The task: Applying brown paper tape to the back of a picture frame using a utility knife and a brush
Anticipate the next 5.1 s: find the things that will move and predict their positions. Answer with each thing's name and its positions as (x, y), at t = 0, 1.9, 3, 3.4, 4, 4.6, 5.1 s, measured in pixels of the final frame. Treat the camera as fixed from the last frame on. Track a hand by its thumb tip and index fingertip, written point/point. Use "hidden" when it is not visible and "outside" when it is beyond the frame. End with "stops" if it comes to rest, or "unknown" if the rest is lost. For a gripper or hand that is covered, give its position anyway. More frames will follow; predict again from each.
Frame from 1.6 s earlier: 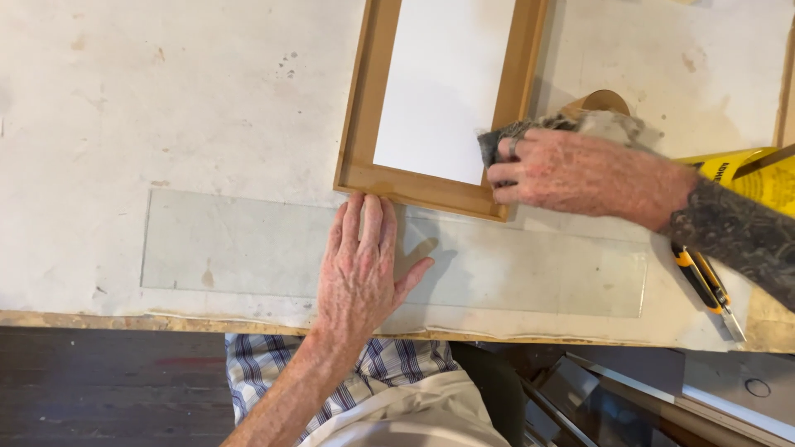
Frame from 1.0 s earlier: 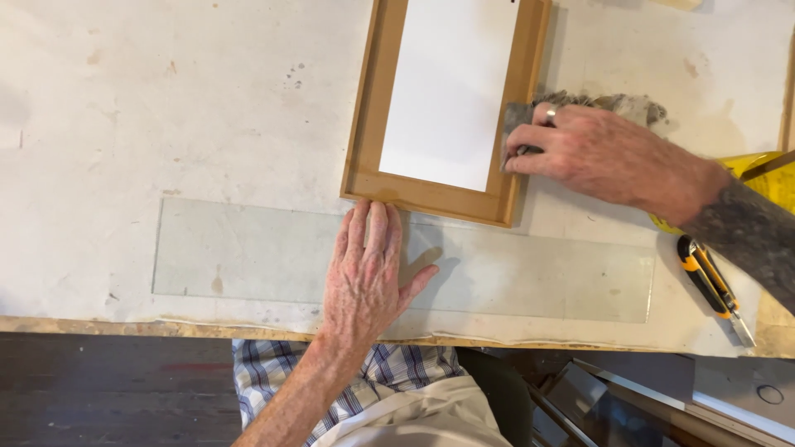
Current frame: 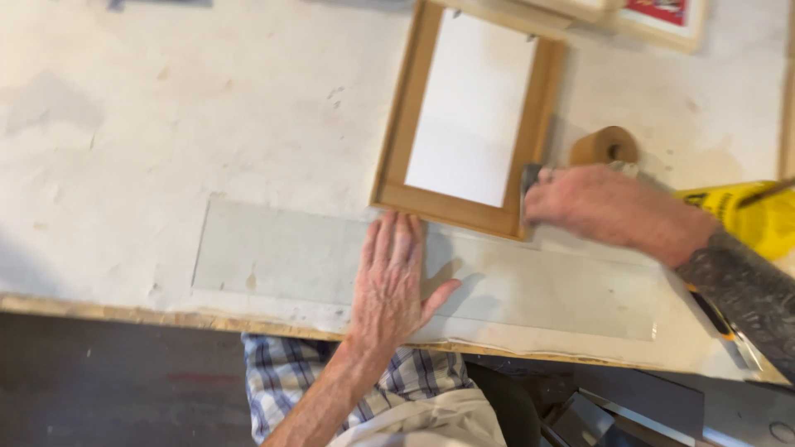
wooden picture frame with brown taped back: (470, 114) (477, 140) (457, 128) (456, 130) (465, 131) (465, 131) (463, 116)
gray rag: (540, 184) (668, 128) stops
roll of brown paper tape: (605, 150) (605, 150) (605, 150) (605, 150) (605, 150) (594, 249) (450, 212)
left hand: (462, 281)/(414, 215) (488, 8)/outside (505, 82)/(507, 77) (415, 57)/(402, 27) (523, 113)/(526, 65) (642, 286)/(604, 206) (378, 215)/(372, 184)
right hand: (542, 209)/(524, 217) (509, 267)/(479, 257) (511, 286)/(491, 270) (526, 269)/(535, 230) (568, 315)/(561, 288) (551, 283)/(614, 243) (430, 256)/(445, 194)

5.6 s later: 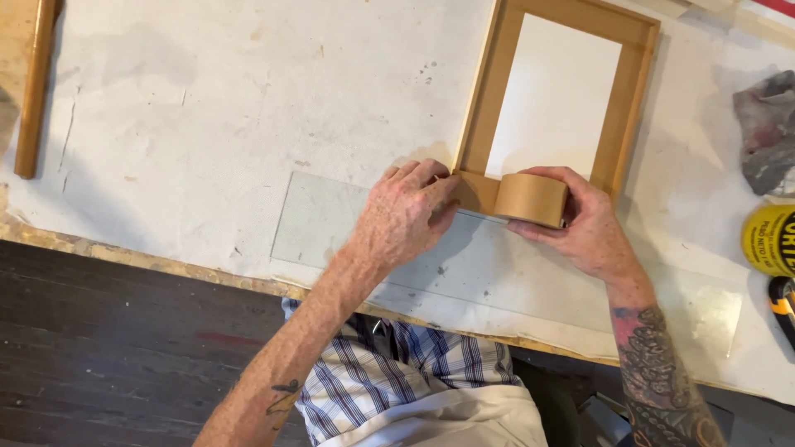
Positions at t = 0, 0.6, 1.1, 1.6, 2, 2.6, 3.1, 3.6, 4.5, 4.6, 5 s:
roll of brown paper tape: (532, 200) (535, 201) (533, 200) (531, 201) (532, 201) (628, 226) (638, 227) (638, 228) (648, 232) stops
right hand: (511, 236)/(526, 174) (513, 235)/(526, 174) (512, 236)/(525, 176) (514, 234)/(524, 175) (515, 234)/(526, 172) (619, 258)/(636, 204) (629, 257)/(646, 209) (628, 259)/(648, 211) (634, 255)/(653, 212) stops

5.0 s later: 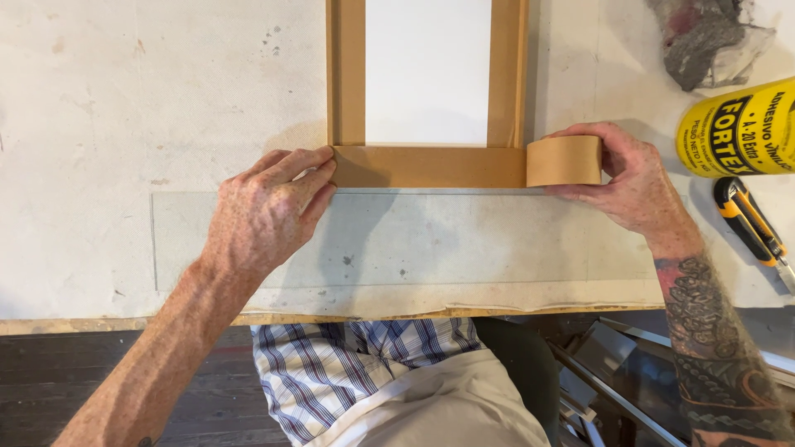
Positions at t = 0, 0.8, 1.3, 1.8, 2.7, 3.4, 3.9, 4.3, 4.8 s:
roll of brown paper tape: (564, 161) (555, 166) (568, 163) (583, 161) (595, 120) stops
left hand: (327, 177)/(331, 166) (325, 176)/(331, 165) (327, 163)/(321, 148) (473, 169)/(485, 149) (615, 258)/(606, 228) (631, 167)/(621, 158) (631, 192)/(620, 158) (629, 188)/(621, 166) (631, 192)/(634, 186)
right hand: (551, 193)/(561, 138) (542, 195)/(550, 138) (552, 195)/(566, 132) (587, 190)/(607, 126) (637, 259)/(648, 232) (665, 183)/(650, 169) (647, 185)/(649, 168) (652, 187)/(654, 172) (635, 195)/(644, 189)

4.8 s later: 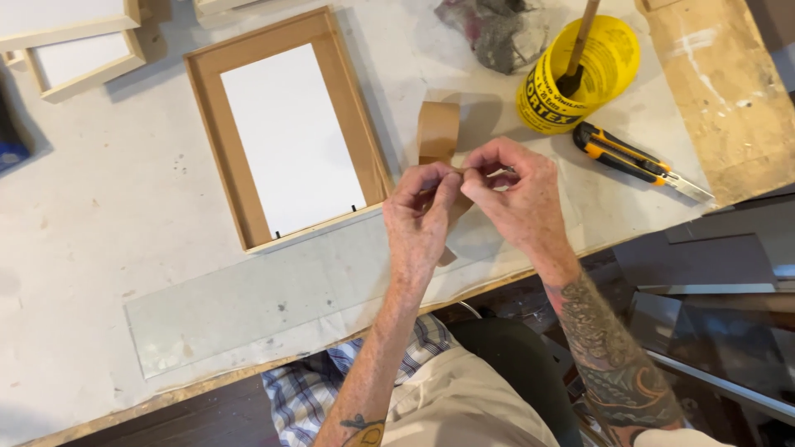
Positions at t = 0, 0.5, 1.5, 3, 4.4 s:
black and orange utility knife: (636, 160) (636, 160) (627, 151) (557, 160) (632, 164)
left hand: (454, 173)/(455, 168) (445, 186)/(442, 165) (451, 212)/(453, 189) (465, 210)/(441, 177) (345, 171)/(367, 152)
right hand: (464, 173)/(469, 167) (459, 183)/(459, 176) (617, 184)/(634, 132) (530, 147)/(532, 165) (598, 135)/(603, 127)

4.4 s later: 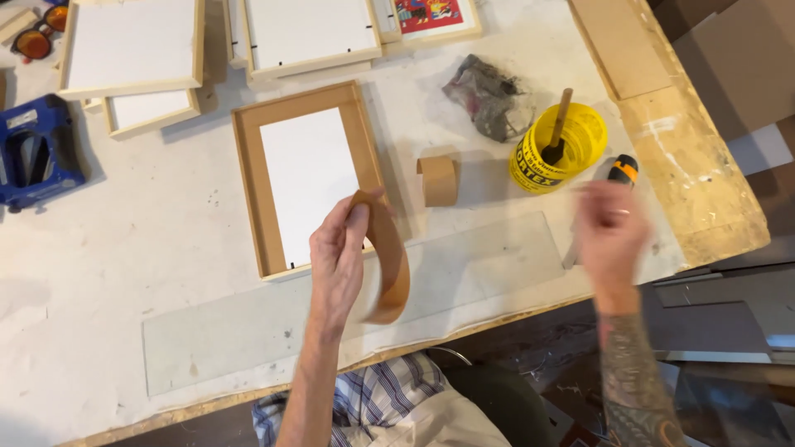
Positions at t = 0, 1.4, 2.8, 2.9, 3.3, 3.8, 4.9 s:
strip of brown paper tape: (389, 258) (404, 289) (415, 353) (418, 357) (410, 316) (369, 324) (331, 317)
foam brush with wooden handle: (559, 127) (559, 127) (559, 127) (559, 127) (559, 127) (571, 126) (599, 121)
left hand: (363, 208)/(382, 194) (348, 285)/(364, 264) (366, 315)/(374, 296) (375, 306)/(376, 293) (326, 296)/(321, 287) (293, 317)/(285, 320) (481, 250)/(430, 188)
right hand: (578, 194)/(582, 188) (381, 296)/(377, 269) (397, 325)/(391, 314) (397, 333)/(393, 325) (480, 357)/(478, 335) (564, 129)/(575, 136) (604, 110)/(607, 105)

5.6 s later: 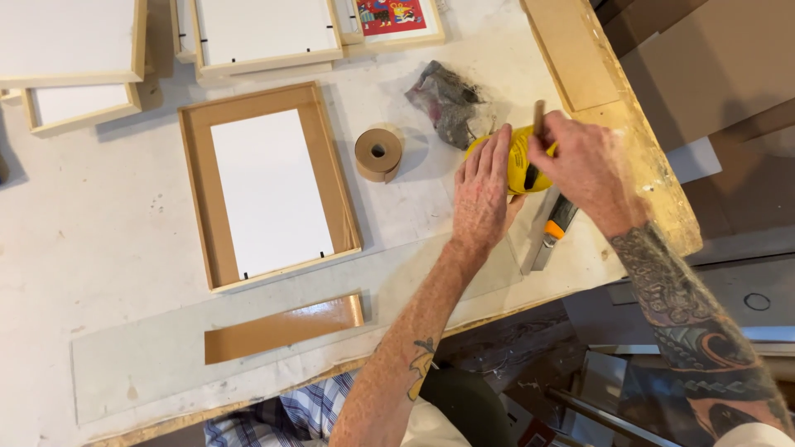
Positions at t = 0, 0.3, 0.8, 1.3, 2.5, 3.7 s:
foam brush with wooden handle: (537, 147) (590, 117) (225, 371) (174, 388) (168, 377) (349, 325)
left hand: (524, 199)/(502, 128) (525, 203)/(489, 130) (229, 365)/(228, 347) (224, 357)/(218, 351) (225, 364)/(225, 346) (211, 365)/(198, 345)
right hand: (528, 138)/(545, 142) (593, 120)/(599, 113) (299, 328)/(310, 311) (246, 344)/(253, 332) (245, 333)/(245, 324) (392, 295)/(398, 288)

